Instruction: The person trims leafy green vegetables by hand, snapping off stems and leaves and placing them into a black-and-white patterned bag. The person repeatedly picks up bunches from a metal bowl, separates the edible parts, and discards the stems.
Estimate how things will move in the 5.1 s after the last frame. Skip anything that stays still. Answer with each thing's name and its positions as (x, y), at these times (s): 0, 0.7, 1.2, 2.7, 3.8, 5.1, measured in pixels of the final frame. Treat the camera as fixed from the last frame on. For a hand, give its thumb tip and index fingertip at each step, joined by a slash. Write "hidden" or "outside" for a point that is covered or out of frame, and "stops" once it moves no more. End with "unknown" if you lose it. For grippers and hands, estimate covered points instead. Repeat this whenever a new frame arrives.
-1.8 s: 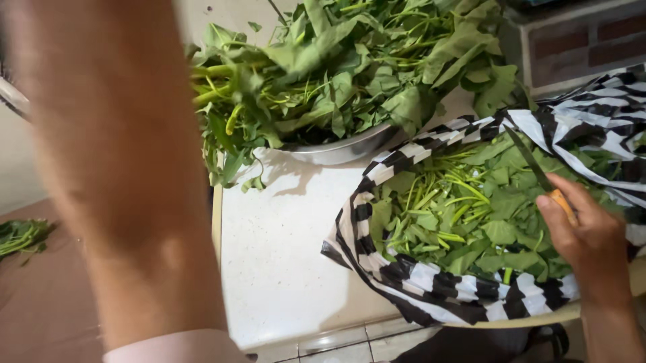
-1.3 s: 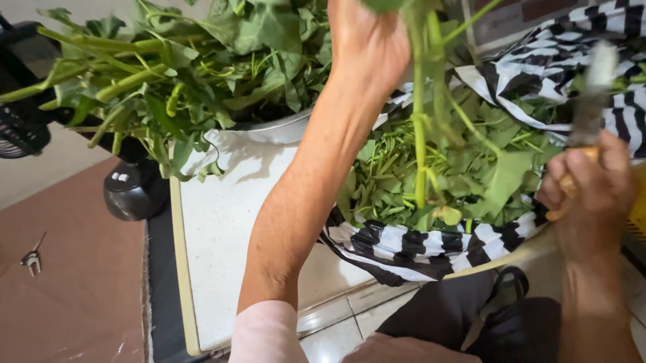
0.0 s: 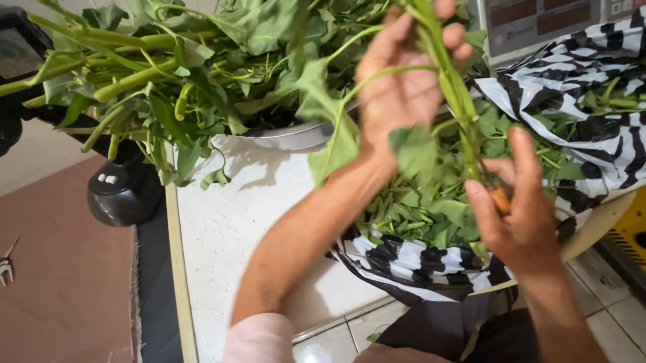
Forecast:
small knife with orange handle: (493, 190) (477, 252) (486, 218) outside (536, 146) outside
bunch of leafy green stems: (444, 71) (403, 245) (429, 225) (469, 209) (455, 197) (441, 211)
left hand: (402, 22)/(415, 14) (417, 177)/(432, 162) (485, 195)/(494, 212) (492, 201)/(513, 208) (476, 177)/(502, 182) (477, 189)/(488, 192)
right hand: (476, 188)/(522, 134) (486, 248)/(460, 239) (539, 217)/(509, 196) outside (550, 163)/(560, 139) outside

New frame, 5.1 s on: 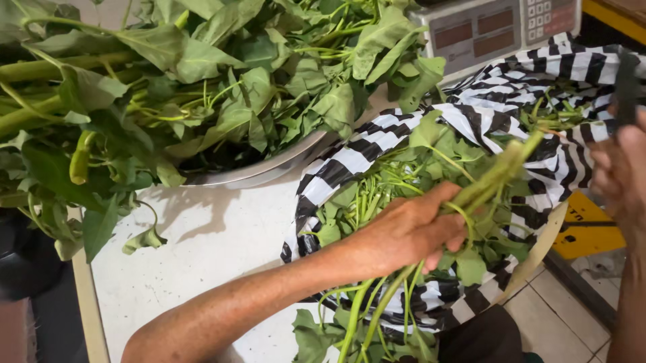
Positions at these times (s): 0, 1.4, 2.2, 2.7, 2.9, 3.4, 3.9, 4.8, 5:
small knife with orange handle: (626, 106) (563, 137) (513, 171) (538, 158) (529, 162) (514, 234) (494, 285) (497, 289) (495, 267)
bunch of leafy green stems: (419, 247) (434, 251) (428, 259) (430, 261) (427, 261) (411, 257) (403, 278) (400, 283) (397, 291)
left hand: (454, 223)/(461, 223) (472, 239)/(485, 210) (467, 238)/(483, 236) (461, 243)/(484, 239) (464, 244)/(485, 238) (450, 243)/(472, 221) (455, 279)/(488, 270) (450, 282)/(485, 263) (453, 277)/(492, 259)
right hand: (626, 133)/(608, 121) (583, 150)/(583, 137) (524, 202)/(505, 188) (531, 187)/(510, 174) (523, 187)/(503, 174) (518, 242)/(528, 211) (503, 285)/(504, 235) (507, 293)/(502, 249) (512, 268)/(496, 239)

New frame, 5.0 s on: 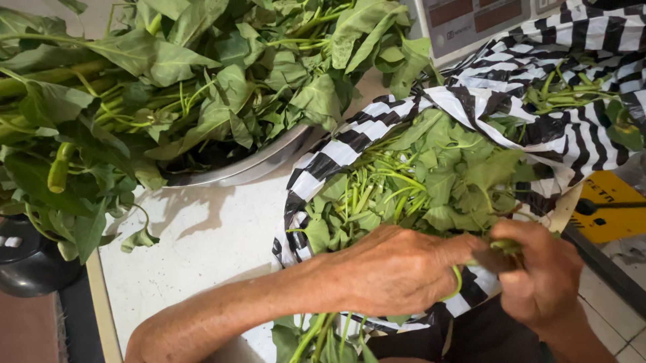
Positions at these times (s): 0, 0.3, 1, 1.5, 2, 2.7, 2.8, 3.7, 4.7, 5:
small knife with orange handle: (497, 260) (603, 171) outside (583, 163) (498, 242) (485, 182) (506, 182) (524, 228) (533, 210) (537, 202)
bunch of leafy green stems: (389, 287) (389, 295) (392, 283) (385, 276) (377, 285) (365, 264) (350, 235) (362, 256) (350, 244) (348, 255)
black-and-white striped plastic bag: (429, 187) (429, 187) (429, 187) (429, 187) (429, 187) (429, 187) (429, 187) (429, 187) (457, 188) (426, 187)
left hand: (445, 273)/(488, 253) (454, 276)/(496, 260) (443, 267)/(477, 232) (445, 256)/(470, 223) (438, 271)/(465, 252) (435, 240)/(469, 212) (410, 192)/(437, 177) (429, 229)/(442, 217) (416, 200)/(424, 203) (415, 227)/(434, 224)
right hand: (512, 262)/(499, 229) (588, 172)/(546, 181) (614, 106)/(619, 101) (611, 159)/(612, 140) (525, 250)/(487, 234) (499, 177)/(451, 189) (528, 177)/(466, 170) (527, 250)/(528, 222) (587, 263)/(584, 239) (537, 229)/(528, 192)

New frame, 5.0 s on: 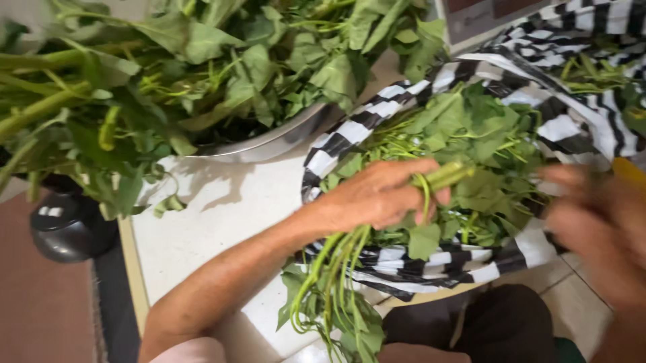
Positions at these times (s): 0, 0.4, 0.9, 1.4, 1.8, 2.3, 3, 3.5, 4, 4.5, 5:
small knife with orange handle: (550, 187) (492, 156) (471, 164) (516, 142) (474, 189) (468, 153) (503, 141) (507, 151) (475, 186) (445, 219) (464, 147)
bunch of leafy green stems: (363, 227) (363, 233) (364, 240) (388, 229) (390, 232) (394, 234) (381, 217) (380, 229) (379, 229) (375, 247) (366, 257)
left hand: (428, 200)/(447, 200) (422, 200)/(436, 209) (429, 204)/(440, 215) (435, 193)/(442, 223) (436, 187)/(439, 210) (445, 187)/(434, 203) (426, 166)/(431, 192) (432, 190)/(440, 212) (439, 195)/(448, 206) (440, 240)/(456, 235) (452, 234)/(461, 232)
right hand: (550, 212)/(541, 177) (485, 176)/(458, 158) (465, 189)/(444, 171) (496, 166)/(481, 151) (483, 206)/(489, 163) (473, 174)/(480, 145) (522, 161)/(527, 113) (521, 178)/(507, 140) (515, 211)/(513, 161) (466, 229)/(463, 188) (490, 163)/(480, 141)

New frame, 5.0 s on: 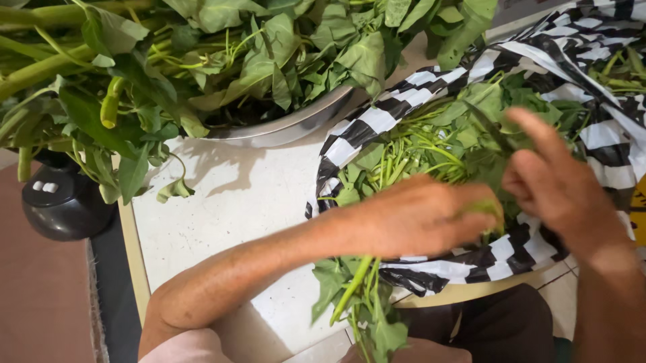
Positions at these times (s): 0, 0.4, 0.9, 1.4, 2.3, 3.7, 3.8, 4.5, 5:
small knife with orange handle: (500, 139) (543, 149) (507, 177) (558, 153) (443, 239) (494, 170) (513, 163) (483, 199) (461, 225)
bunch of leafy green stems: (389, 252) (390, 237) (401, 253) (431, 259) (408, 267) (394, 253) (401, 253) (413, 232) (410, 259)
left hand: (488, 234)/(494, 232) (464, 223)/(494, 137) (479, 239)/(511, 143) (467, 246)/(474, 240) (451, 255)/(467, 263) (469, 234)/(490, 145) (459, 236)/(472, 159) (464, 206)/(461, 221) (460, 242)/(455, 252)
right hand: (529, 158)/(518, 132) (543, 178)/(518, 153) (497, 214)/(480, 193) (532, 191)/(512, 176) (472, 245)/(471, 211) (480, 208)/(469, 182) (493, 204)/(477, 184) (539, 229)/(543, 164) (480, 230)/(484, 189)

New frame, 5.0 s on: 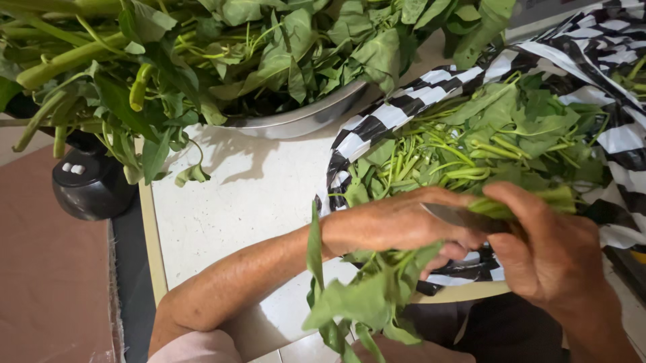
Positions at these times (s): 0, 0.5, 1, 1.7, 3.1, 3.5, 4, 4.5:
small knife with orange handle: (472, 220) (493, 171) (511, 127) (501, 162) (503, 211) (491, 251) (463, 205) (514, 148)
bunch of leafy green stems: (419, 252) (431, 256) (403, 208) (417, 241) (442, 216) (443, 246) (431, 247) (408, 226)
left hand: (470, 236)/(465, 247) (464, 226)/(457, 219) (446, 130)/(443, 149) (478, 210)/(491, 134) (471, 206)/(500, 211) (445, 295)/(479, 281) (473, 252)/(463, 252) (439, 204)/(439, 210)
right hand: (492, 226)/(498, 185) (502, 201)/(504, 189) (515, 163)/(517, 113) (499, 198)/(484, 167) (520, 228)/(538, 175) (513, 253)/(507, 194) (482, 208)/(486, 188) (529, 155)/(494, 130)

